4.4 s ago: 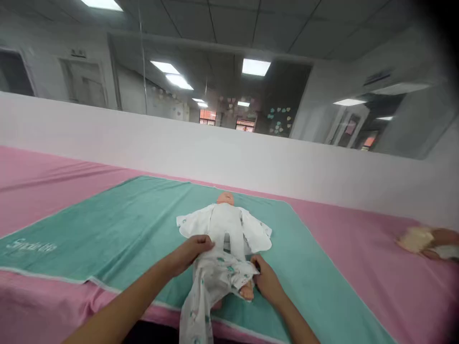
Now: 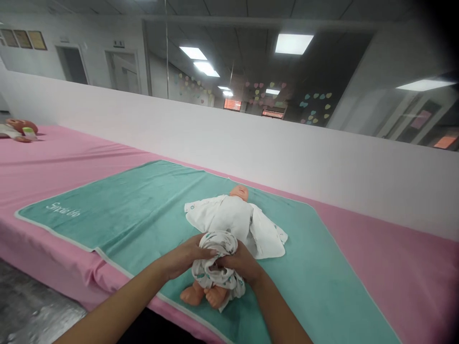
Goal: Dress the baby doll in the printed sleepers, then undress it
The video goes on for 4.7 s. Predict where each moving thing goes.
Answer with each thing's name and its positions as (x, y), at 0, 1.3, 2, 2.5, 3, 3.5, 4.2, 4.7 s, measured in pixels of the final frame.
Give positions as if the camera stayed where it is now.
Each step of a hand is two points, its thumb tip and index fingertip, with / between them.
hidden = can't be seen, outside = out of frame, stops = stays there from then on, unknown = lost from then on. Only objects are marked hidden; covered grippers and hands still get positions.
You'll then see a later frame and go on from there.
white printed baby pants: (217, 260) (191, 275) (200, 266) (197, 257) (206, 265) (217, 253) (221, 254) (224, 239)
left hand: (219, 255)/(227, 239) (201, 277)/(205, 265) (267, 191)/(268, 185) (240, 202)/(242, 199) (198, 236)/(204, 241) (215, 220)/(213, 222) (219, 220)/(221, 217) (225, 204)/(221, 205)
right hand: (214, 264)/(210, 244) (203, 274)/(200, 274) (197, 271)/(192, 266) (200, 268)/(197, 249) (222, 253)/(216, 247) (244, 226)/(244, 228) (248, 239)/(248, 239) (247, 216)/(248, 219)

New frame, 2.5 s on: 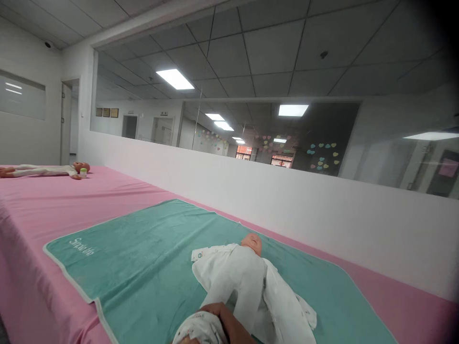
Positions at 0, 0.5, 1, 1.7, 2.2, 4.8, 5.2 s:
white printed baby pants: (201, 329) (210, 343) (224, 327) (228, 331) (233, 307) (235, 308) (233, 319)
left hand: (252, 256)/(254, 253) (205, 297)/(211, 305) (224, 276)/(221, 279) (229, 277)/(231, 272) (235, 256)/(231, 257) unknown
right hand: outside/(201, 316) (230, 327)/(223, 317) (257, 290)/(258, 293) (262, 311)/(262, 310) (260, 275)/(262, 281) (270, 283)/(264, 282) (265, 286)/(265, 290)

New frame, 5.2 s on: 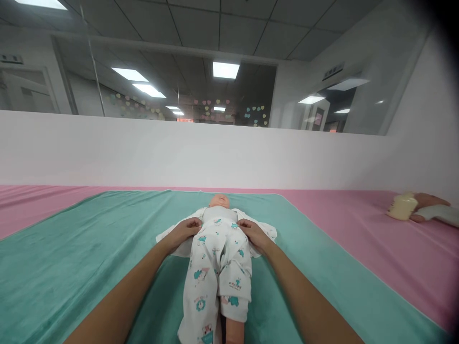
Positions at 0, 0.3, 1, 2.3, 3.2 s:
white printed baby pants: (218, 267) (217, 264) (217, 265) (216, 273) (220, 257)
left hand: (203, 228)/(201, 231) (204, 225)/(196, 228) (202, 222)/(201, 228) (208, 224)/(211, 224) (207, 212)/(207, 212)
right hand: (238, 226)/(239, 229) (236, 226)/(240, 229) (241, 223)/(238, 229) (223, 230)/(224, 230) (216, 210)/(221, 211)

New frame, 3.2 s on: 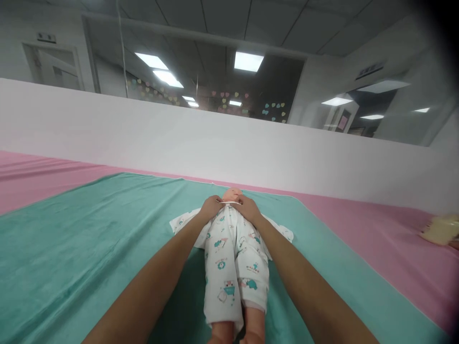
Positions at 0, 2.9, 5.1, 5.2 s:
white printed baby pants: (234, 253) (244, 246) (241, 257) (241, 257)
left hand: (223, 204)/(222, 205) (228, 222)/(228, 215) (225, 222)/(228, 221) (224, 223)/(227, 224)
right hand: (233, 204)/(237, 206) (254, 226)/(249, 221) (253, 223)/(251, 225) unknown

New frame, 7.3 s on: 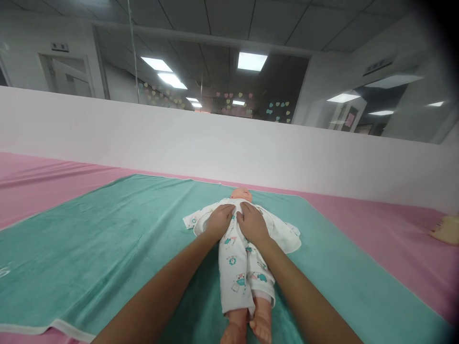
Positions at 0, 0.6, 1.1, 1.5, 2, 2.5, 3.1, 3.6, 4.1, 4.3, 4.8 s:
white printed baby pants: (242, 254) (244, 253) (246, 250) (244, 249) (244, 249) (244, 248) (245, 249) (245, 248) (243, 248) (243, 252) (256, 252)
left hand: (231, 211)/(236, 207) (231, 211)/(233, 205) (226, 214)/(230, 210) (224, 211)/(224, 215) (222, 218)/(223, 212) unknown
right hand: (240, 212)/(239, 206) (235, 207)/(236, 203) (256, 208)/(250, 204) (261, 208)/(257, 208) (259, 211)/(256, 210) (261, 208)/(258, 210) (258, 211)/(256, 213) (260, 203)/(260, 206) (252, 209)/(247, 205) (247, 246)/(240, 232) (252, 318)/(255, 308)

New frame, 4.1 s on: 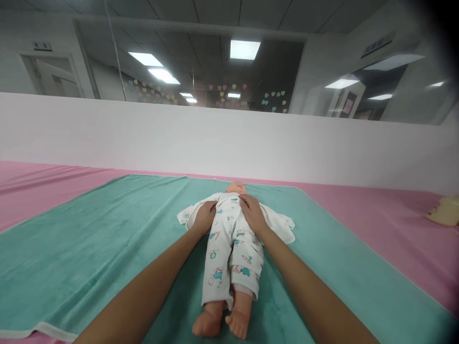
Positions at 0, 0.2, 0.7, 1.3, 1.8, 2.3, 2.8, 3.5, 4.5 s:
white printed baby pants: (233, 242) (231, 247) (242, 245) (250, 250) (246, 249) (245, 249) (244, 253) (245, 250) (250, 255)
left hand: (216, 207)/(222, 206) (215, 216)/(219, 211) (215, 313)/(212, 302) (229, 327)/(219, 298) (210, 307)/(216, 277) (192, 340)/(211, 300) outside/(210, 317) (208, 335)/(219, 308) outside
right hand: (241, 203)/(236, 199) (234, 240)/(227, 227) (234, 312)/(239, 301) (249, 326)/(257, 319) (241, 342)/(244, 328) (230, 342)/(233, 328) outside outside (253, 281)/(260, 302)

